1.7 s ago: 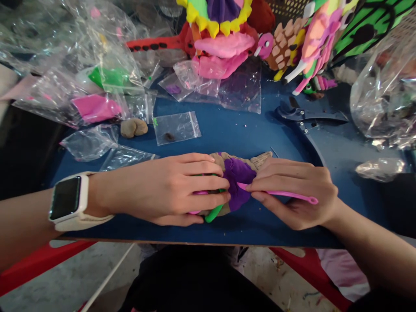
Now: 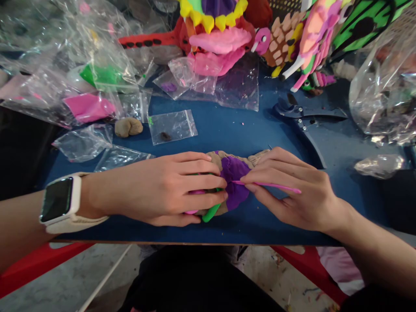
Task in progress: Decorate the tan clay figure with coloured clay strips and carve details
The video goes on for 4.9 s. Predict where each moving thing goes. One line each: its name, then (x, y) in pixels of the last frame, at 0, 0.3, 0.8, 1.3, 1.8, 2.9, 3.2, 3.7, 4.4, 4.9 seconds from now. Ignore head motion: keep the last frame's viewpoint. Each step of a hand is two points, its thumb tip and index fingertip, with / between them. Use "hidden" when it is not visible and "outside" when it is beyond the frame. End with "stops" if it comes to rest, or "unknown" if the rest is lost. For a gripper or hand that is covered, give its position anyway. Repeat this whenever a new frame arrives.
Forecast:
pink plastic sculpting knife: (266, 185) (266, 186) (269, 193) (271, 196) (285, 177) (265, 158) (265, 157) (266, 165) (268, 174) (267, 177)
left hand: (203, 214)/(225, 207) (204, 214)/(224, 204) (202, 213)/(225, 211) (202, 214)/(225, 211) (208, 226)/(229, 209) (213, 227)/(230, 175) (214, 227)/(230, 175) (213, 222)/(229, 176) (212, 220)/(229, 176) (210, 219)/(229, 175)
right hand: (248, 183)/(239, 190) (245, 184)/(237, 194) (248, 190)/(239, 201) (247, 197)/(244, 206) (256, 179)/(249, 193) (247, 160)/(238, 162) (246, 158)/(241, 160) (252, 161)/(241, 168) (248, 169)/(235, 171) (246, 175)/(235, 178)

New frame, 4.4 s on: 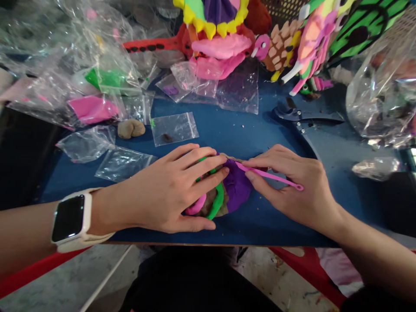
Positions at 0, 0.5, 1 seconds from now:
pink plastic sculpting knife: (268, 176) (267, 178) (267, 186)
right hand: (249, 170)/(236, 172) (247, 176)/(236, 179) (250, 182)/(235, 184)

